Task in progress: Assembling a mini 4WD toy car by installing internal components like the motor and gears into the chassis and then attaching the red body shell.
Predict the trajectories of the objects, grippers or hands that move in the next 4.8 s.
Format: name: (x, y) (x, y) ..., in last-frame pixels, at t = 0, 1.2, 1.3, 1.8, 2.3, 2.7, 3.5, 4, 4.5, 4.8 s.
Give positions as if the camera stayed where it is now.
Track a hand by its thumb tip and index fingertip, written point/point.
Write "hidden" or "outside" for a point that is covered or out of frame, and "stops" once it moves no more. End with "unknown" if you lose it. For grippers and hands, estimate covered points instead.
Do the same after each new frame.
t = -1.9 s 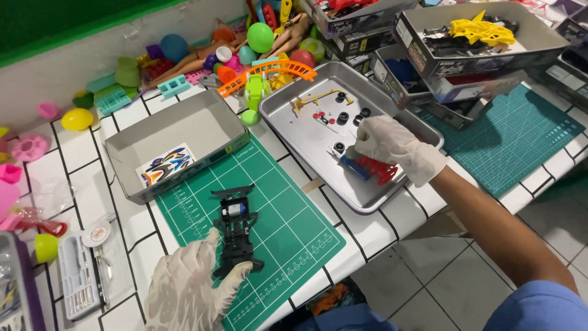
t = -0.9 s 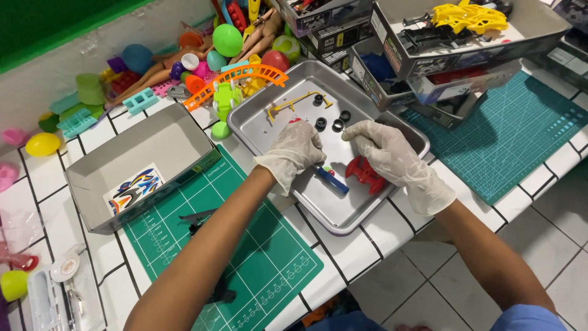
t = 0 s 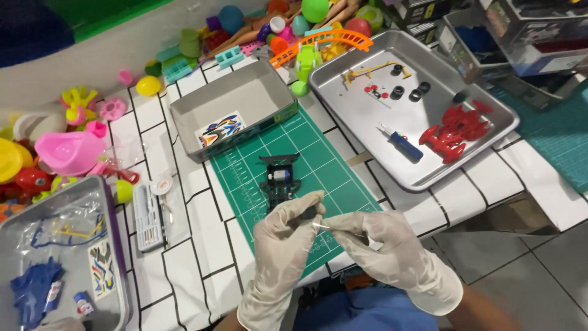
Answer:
black toy wheel: (308, 217) (316, 293) (314, 288) (314, 289) (308, 281) (224, 230) (260, 170) (257, 168) (269, 176) (260, 176)
thin metal axle: (321, 226) (330, 296) (327, 293) (324, 292) (316, 284) (231, 206) (262, 143) (249, 149) (257, 154) (249, 148)
left hand: (321, 215)/(319, 192) (322, 305)/(314, 271) (308, 301)/(305, 271) (303, 289)/(310, 274) (308, 279)/(306, 263) (234, 237)/(220, 222) (268, 177)/(256, 164) (265, 172)/(259, 159) (274, 181)/(265, 162) (261, 175)/(251, 164)
right hand: (341, 235)/(354, 219) (356, 292)/(343, 286) (351, 292)/(342, 290) (356, 291)/(335, 288) (334, 291)/(322, 279) (422, 126)/(401, 123) (398, 143)/(388, 138) (397, 132)/(388, 132) (339, 138)/(333, 121) (250, 169)/(255, 150)

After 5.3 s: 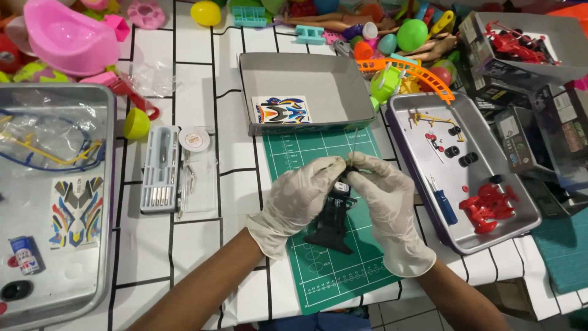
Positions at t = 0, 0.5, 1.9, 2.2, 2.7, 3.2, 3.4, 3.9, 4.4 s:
black toy wheel: (350, 173) hidden hidden hidden (381, 190) (388, 183) (389, 181) (383, 185) (386, 187)
thin metal axle: (353, 149) (369, 189) (361, 189) (366, 187) (364, 185) (372, 179) (373, 177) (366, 182) (368, 183)
small green gear: hidden (325, 164) (349, 178) (348, 180) (346, 183) (348, 183) (339, 190) (346, 186) (352, 183)
left hand: (339, 174)/(341, 159) (321, 169)/(329, 158) (339, 174)/(351, 169) (335, 186)/(343, 179) (342, 184)/(349, 168) (339, 183)/(345, 173) (328, 195)/(341, 178) (337, 188)/(343, 174) (348, 183)/(352, 176)
right hand: (343, 177)/(352, 158) (385, 203)/(381, 187) (373, 203)/(378, 182) (375, 201)/(383, 185) (375, 200)/(385, 186) (378, 199)/(420, 174) (378, 197)/(419, 173) (379, 197)/(392, 179) (384, 201)/(394, 182)

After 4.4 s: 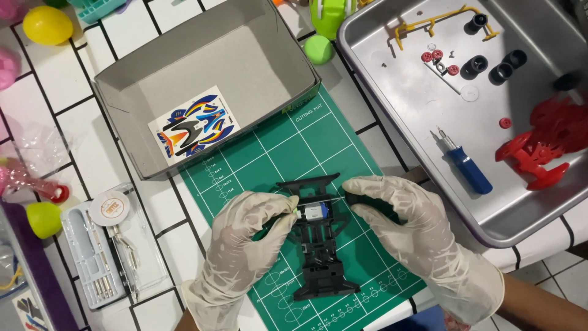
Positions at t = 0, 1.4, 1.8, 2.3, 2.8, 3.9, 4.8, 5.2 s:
thin metal axle: (322, 200) (330, 199) (330, 200) (334, 196) (334, 196) (333, 196) (330, 197) (329, 198)
left hand: (295, 210)/(293, 203) (291, 216)/(306, 204) (300, 215)/(307, 198) (310, 200)/(301, 206) (302, 212)/(314, 202) (304, 207)/(304, 197) (307, 212)/(300, 195) (305, 215)/(297, 201)
right hand: (355, 214)/(356, 192) (373, 209)/(361, 188) (371, 208)/(359, 190) (355, 201)/(356, 185) (356, 202)/(355, 184) (357, 204)/(357, 185) (351, 202)/(350, 187) (356, 205)/(361, 180)

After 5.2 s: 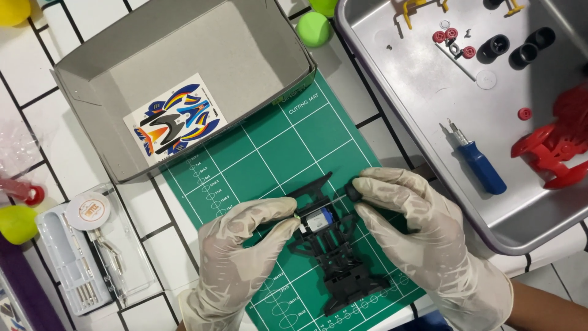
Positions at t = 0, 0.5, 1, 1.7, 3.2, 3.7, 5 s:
black toy car chassis: (331, 245) (331, 245) (335, 251) (337, 250) (337, 256) (341, 262) (336, 260)
black toy wheel: (353, 192) (345, 197) (336, 195) (333, 193) (325, 209) (325, 217) hidden
thin metal axle: (325, 204) (316, 210) (314, 214) (313, 215) (304, 236) (306, 243) (342, 297)
small green gear: (298, 219) (289, 220) (294, 236) (296, 240) (298, 246) (300, 252) hidden
left hand: (299, 223)/(290, 208) (293, 232)/(279, 205) (289, 240)/(292, 216) (295, 246)/(290, 218) (284, 246)/(298, 231) (289, 247)/(297, 232) (325, 296)/(287, 282)
right hand: (355, 211)/(361, 185) (350, 210)/(347, 184) (337, 205)/(336, 188) (327, 198)/(334, 184) (327, 217)/(329, 206) (325, 225)/(326, 214) (520, 67)/(531, 27)

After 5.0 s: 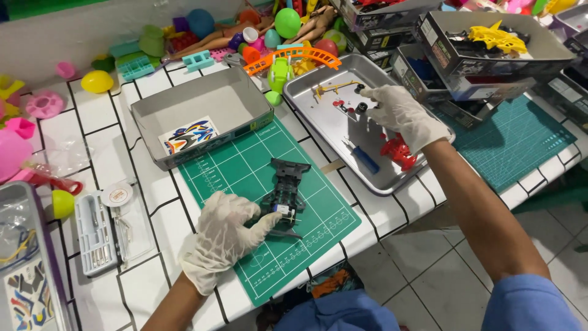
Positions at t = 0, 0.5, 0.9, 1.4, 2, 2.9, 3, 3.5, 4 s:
black toy car chassis: (285, 195) (287, 196) (273, 213) stops
black toy wheel: hidden hidden hidden (279, 238) (286, 225) stops
thin metal axle: (290, 219) (292, 218) (291, 224) (293, 214) (293, 200) stops
small green gear: hidden (293, 215) (293, 221) (295, 212) (292, 200) stops
black toy wheel: (361, 109) (396, 106) (361, 195) (316, 198) (312, 185) (302, 191) stops
left hand: (279, 213)/(256, 217) (265, 225)/(285, 196) (290, 249)/(279, 208) (283, 249)/(287, 197) (297, 232)/(279, 180) (301, 226)/(276, 176) stops
right hand: (364, 105)/(365, 91) (403, 102)/(395, 96) (367, 200)/(361, 187) (319, 200)/(316, 186) (313, 190)/(309, 178) (301, 192)/(300, 183) stops

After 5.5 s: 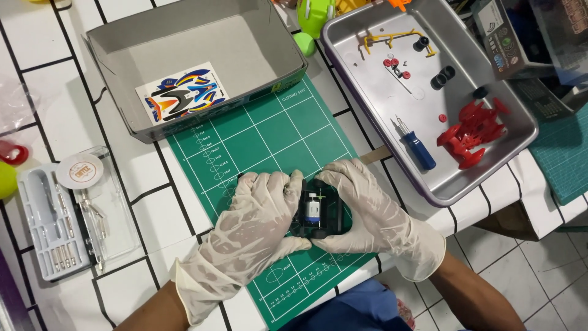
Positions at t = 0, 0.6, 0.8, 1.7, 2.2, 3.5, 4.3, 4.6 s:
black toy car chassis: (300, 210) (299, 207) (297, 208) (282, 201) (291, 211) (285, 200) (285, 217) (285, 217)
black toy wheel: (317, 234) (319, 232) (317, 232) (311, 234) (314, 249) (297, 242) hidden hidden
thin metal axle: (320, 204) (321, 202) (319, 202) (318, 212) (324, 228) (313, 225) hidden hidden
small green gear: (319, 196) (320, 194) (318, 194) (320, 201) (330, 215) (320, 213) hidden hidden
black toy wheel: (318, 184) (318, 182) (315, 183) (322, 191) (334, 207) (328, 205) hidden hidden
pair of black toy wheels: (443, 77) (443, 77) (443, 77) (443, 77) (446, 80) (415, 83) (236, 175) (239, 176)
left hand: (314, 249)/(295, 171) (315, 251)/(293, 172) (308, 257)/(290, 167) (260, 220)/(264, 168) (257, 217)/(272, 169) (255, 193)/(246, 168) (237, 185)/(220, 166) (228, 195)/(220, 159)
right hand: (311, 242)/(315, 181) (309, 243)/(313, 179) (311, 244)/(314, 176) (468, 177)/(475, 146) (460, 98)/(457, 70) (420, 100)/(408, 68) (218, 202)/(214, 165) (231, 191)/(226, 162)

